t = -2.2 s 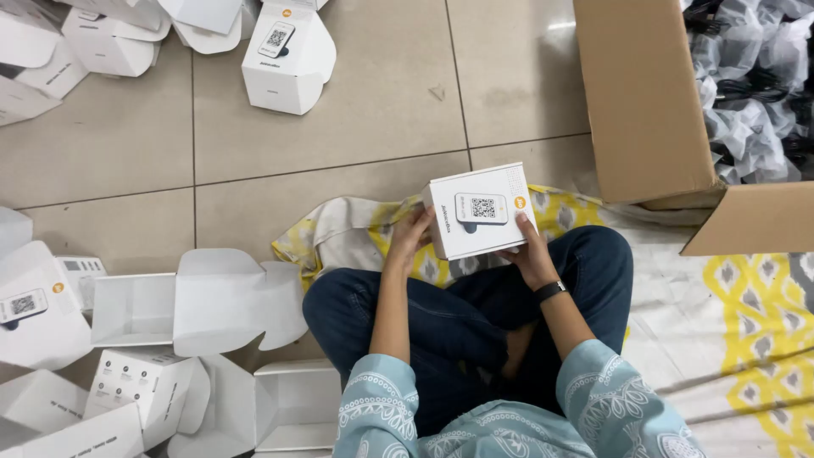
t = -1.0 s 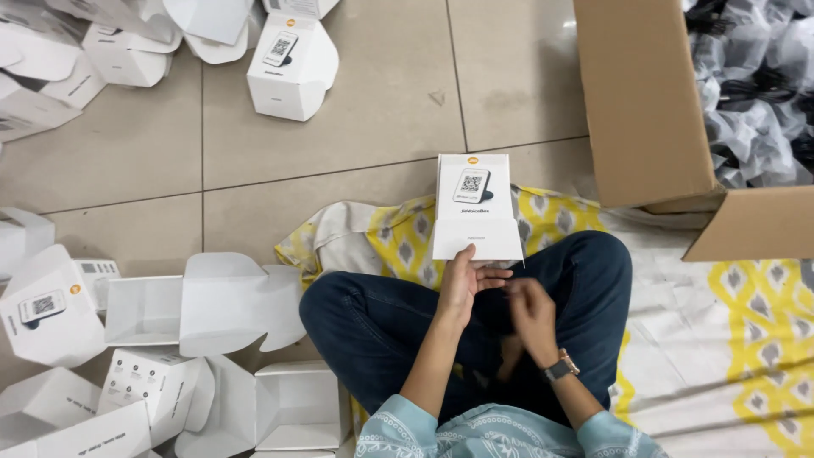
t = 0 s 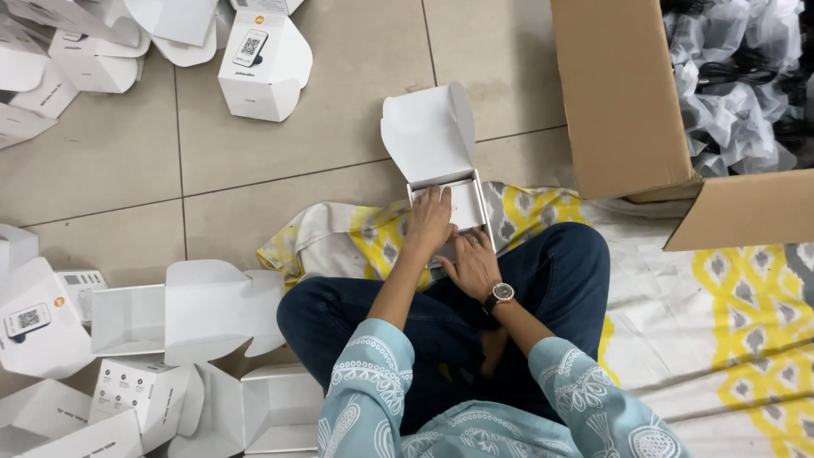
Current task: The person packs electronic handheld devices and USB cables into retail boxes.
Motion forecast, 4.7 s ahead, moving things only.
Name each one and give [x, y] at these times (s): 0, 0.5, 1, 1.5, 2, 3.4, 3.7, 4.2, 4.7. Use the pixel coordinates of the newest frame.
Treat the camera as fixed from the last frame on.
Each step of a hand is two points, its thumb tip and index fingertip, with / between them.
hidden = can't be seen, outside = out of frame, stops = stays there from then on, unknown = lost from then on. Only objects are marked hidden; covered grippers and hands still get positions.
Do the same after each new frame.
white retail box: [445, 204] [447, 200] [451, 197] [442, 198] [448, 196] [434, 193] [435, 188] [432, 181] [446, 181]
large brown cardboard carton: [700, 102] [700, 102] [700, 102] [700, 102] [700, 102] [700, 102] [735, 31] [690, 25] [728, 44]
left hand: [451, 226]/[447, 190] [445, 226]/[449, 213] [451, 242]/[452, 237] [448, 231]/[448, 227] [457, 241]/[455, 241] [510, 220]/[501, 201] [485, 226]/[468, 195] [484, 218]/[468, 188] [603, 127]/[606, 107]
right hand: [441, 258]/[457, 231] [444, 261]/[452, 251] [444, 270]/[450, 261] [444, 264]/[452, 246] [454, 267]/[461, 261] [609, 119]/[660, 89] [624, 102]/[667, 101] [588, 139]/[613, 143] [583, 139]/[597, 144]

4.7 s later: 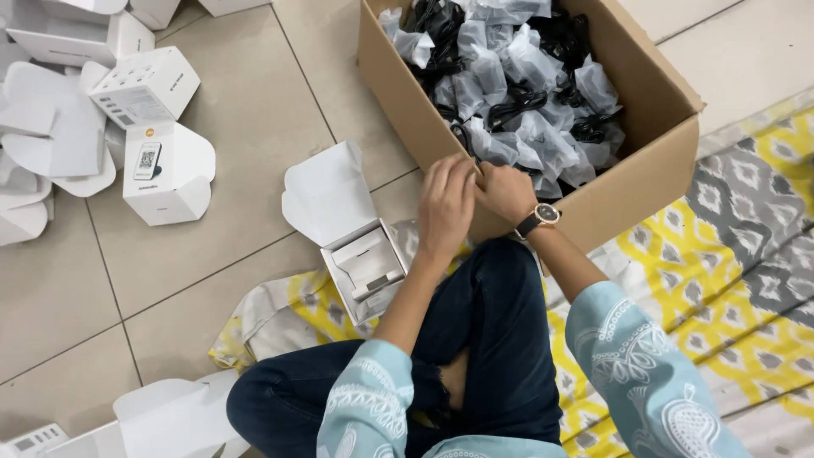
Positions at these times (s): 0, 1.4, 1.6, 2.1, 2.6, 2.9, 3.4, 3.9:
large brown cardboard carton: [532, 102] [521, 96] [527, 103] [505, 154] stops
coiled black USB cable: hidden [507, 136] [451, 129] [372, 286] [346, 281] stops
plastic-wrapped power adapter: hidden hidden hidden [414, 277] [421, 267] [406, 280] [371, 297] [381, 257]
left hand: [472, 177]/[469, 159] [485, 134]/[491, 129] [449, 146]/[444, 124] [395, 287]/[385, 275] [398, 293]/[384, 278] [416, 305]/[376, 275] [388, 309]/[354, 289] [389, 268]/[371, 249]
right hand: [470, 179]/[484, 179] [463, 186]/[480, 189] [466, 181]/[487, 176] [406, 287]/[399, 265] [450, 261]/[432, 258] [428, 275]/[424, 273] [406, 287]/[405, 275] [391, 294]/[403, 252]

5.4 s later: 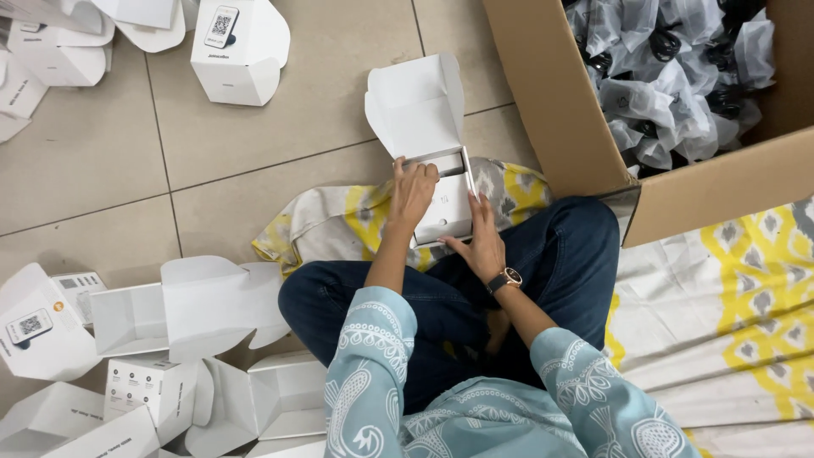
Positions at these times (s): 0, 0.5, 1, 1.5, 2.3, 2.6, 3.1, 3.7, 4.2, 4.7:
white retail box: [432, 181] [432, 184] [431, 181] [446, 194] [430, 215] [433, 202] [437, 200] [438, 194] [434, 194] [716, 280]
left hand: [437, 176]/[432, 176] [433, 205]/[437, 178] [407, 138]/[378, 126] [435, 229]/[426, 210] [408, 241]/[381, 226] [444, 232]/[401, 218] [458, 250]/[416, 230] [450, 243]/[412, 222] [429, 229]/[416, 228] [677, 346]/[647, 263]
right hand: [441, 241]/[477, 190] [446, 239]/[477, 188] [446, 234]/[475, 187] [483, 202]/[488, 184] [513, 210]/[517, 186] [456, 223]/[475, 188] [458, 225]/[477, 199] [461, 229]/[476, 204] [471, 210]/[471, 214] [699, 345]/[686, 324]

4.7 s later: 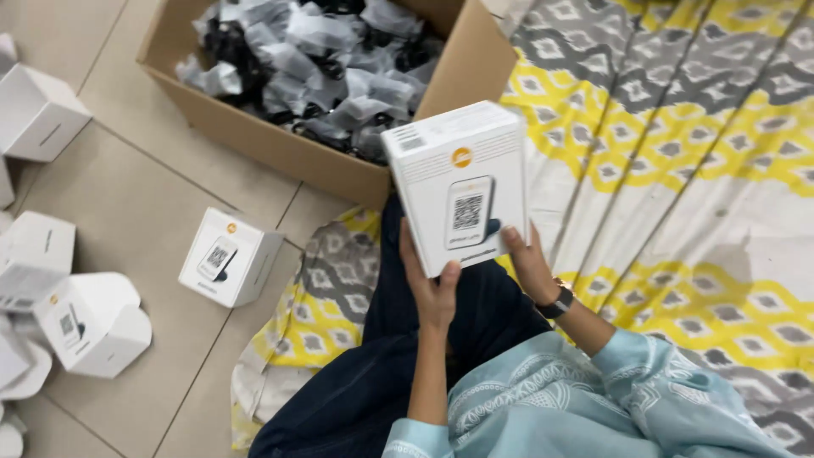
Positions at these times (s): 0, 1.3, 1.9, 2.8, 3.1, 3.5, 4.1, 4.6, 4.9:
white retail box: [460, 188] [609, 221] stops
white retail box: [230, 257] [230, 257] [231, 271] [231, 270] [239, 270] [253, 273] [307, 290] [306, 286] [312, 303]
left hand: [456, 263]/[408, 222] [259, 307]/[232, 325] [247, 294]/[232, 312] [239, 301]/[177, 306] [240, 295]/[199, 301] [276, 312]/[241, 331] [327, 329]/[323, 332] [323, 327]/[334, 324] [321, 354]/[332, 342]
right hand: [510, 228]/[502, 217] [356, 219]/[352, 207] [357, 228]/[360, 205] [273, 294]/[282, 272] [260, 295]/[276, 264] [301, 269]/[299, 260] [335, 296]/[336, 295] [329, 292]/[337, 291] [329, 295]/[333, 297]

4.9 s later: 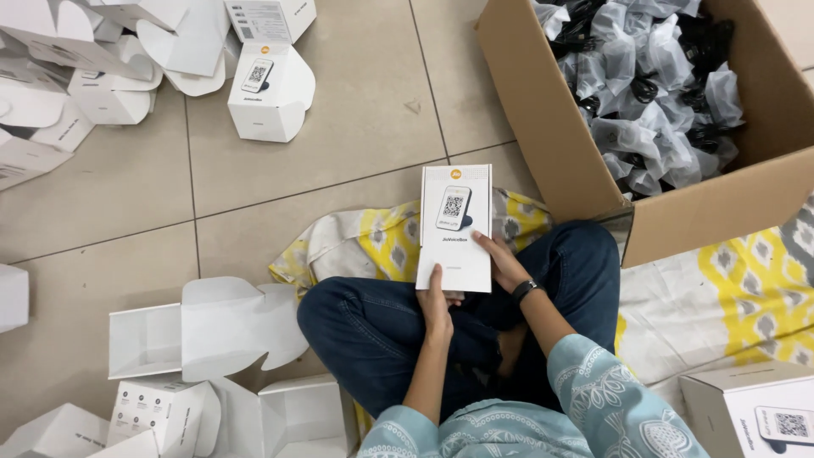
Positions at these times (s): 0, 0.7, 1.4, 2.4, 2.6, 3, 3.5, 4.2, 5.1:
white retail box: [455, 224] [467, 234] [455, 253] [444, 225] [449, 217] [448, 217] [446, 220] stops
left hand: [437, 264]/[443, 264] [447, 279]/[470, 278] [456, 304]/[484, 313] [457, 243]/[444, 202] [458, 253]/[459, 251] [460, 256]/[460, 256] [465, 264]/[464, 264] [473, 246]/[473, 258] [467, 250]/[455, 246]
right hand: [478, 231]/[467, 235] [537, 282]/[531, 265] [497, 295]/[488, 312] [452, 287]/[456, 257] [455, 284]/[459, 269] [454, 283]/[461, 273] [455, 287]/[458, 274] [446, 288]/[454, 269] [443, 291]/[459, 269]

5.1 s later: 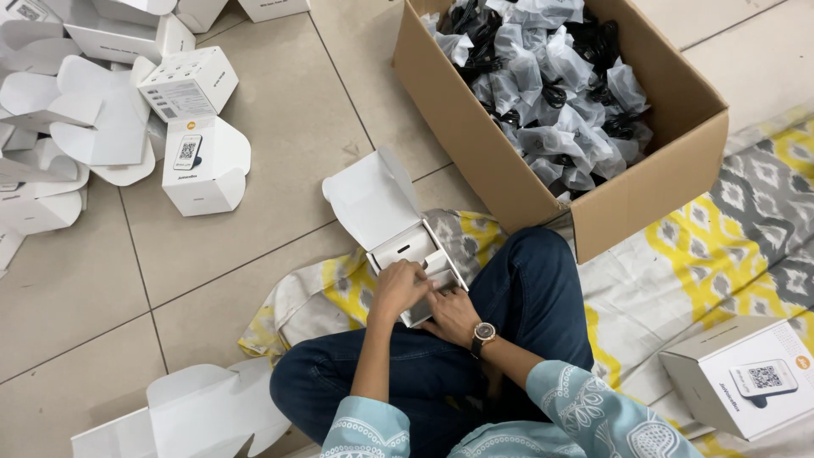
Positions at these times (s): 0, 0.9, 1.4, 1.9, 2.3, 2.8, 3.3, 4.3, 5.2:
coiled black USB cable: hidden hidden hidden hidden hidden [552, 92] [552, 92] [558, 86] [390, 238]
plastic-wrapped power adapter: hidden hidden hidden hidden [554, 129] [552, 151] [535, 152] [543, 156] [339, 286]
left hand: [435, 282]/[423, 279] [424, 286]/[424, 277] [571, 177]/[567, 172] [575, 181]/[567, 183] [573, 183]/[568, 168] [567, 179]/[551, 142] [558, 171]/[549, 162] [558, 172]/[549, 166] [323, 282]/[330, 274]
right hand: [421, 325]/[432, 299] [425, 325]/[431, 305] [610, 149]/[607, 143] [550, 160]/[555, 135] [565, 125]/[570, 124] [556, 138]/[558, 149] [545, 126]/[550, 109] [564, 106]/[580, 88] [417, 226]/[410, 221]

